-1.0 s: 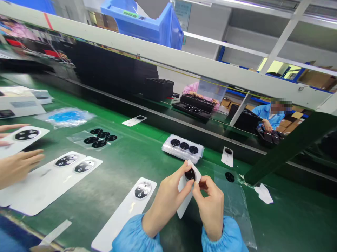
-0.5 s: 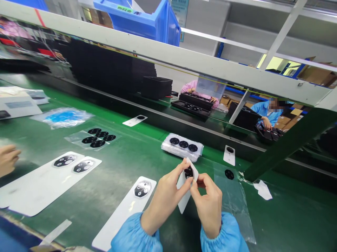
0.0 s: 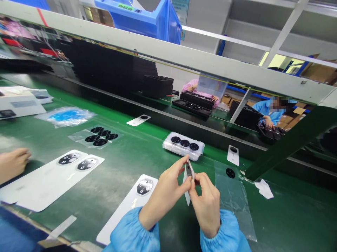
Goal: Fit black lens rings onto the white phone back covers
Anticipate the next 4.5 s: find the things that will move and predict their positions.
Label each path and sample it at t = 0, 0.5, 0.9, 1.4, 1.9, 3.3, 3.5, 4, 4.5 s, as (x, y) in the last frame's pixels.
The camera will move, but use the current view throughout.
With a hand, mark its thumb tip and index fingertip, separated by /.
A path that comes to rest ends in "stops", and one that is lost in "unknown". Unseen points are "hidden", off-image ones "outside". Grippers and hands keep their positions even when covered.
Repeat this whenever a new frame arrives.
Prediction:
white phone back cover with black lens ring: (188, 184) (188, 182) (187, 182) (186, 187) (185, 188) (177, 201) (177, 201) (179, 202) (187, 202)
left hand: (189, 177)/(190, 156) (188, 177)/(190, 154) (181, 176)/(190, 154) (188, 175)/(191, 155) (185, 173)/(189, 155) (182, 168)/(179, 178) (181, 167)/(177, 176) (182, 168)/(178, 176) (191, 176)/(185, 182)
right hand: (195, 181)/(190, 183) (192, 181)/(186, 181) (193, 181)/(187, 181) (194, 179)/(191, 182) (194, 179)/(192, 181) (192, 177)/(193, 180) stops

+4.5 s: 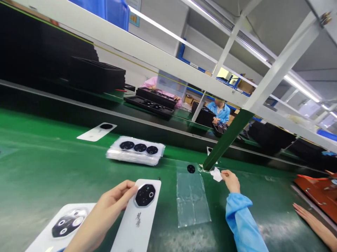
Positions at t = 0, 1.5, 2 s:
white phone back cover with black lens ring: (138, 220) outside outside
white wiping cloth: hidden (140, 217) (99, 240)
left hand: (143, 187)/(138, 196) (147, 206)/(149, 209) (113, 203)/(129, 215)

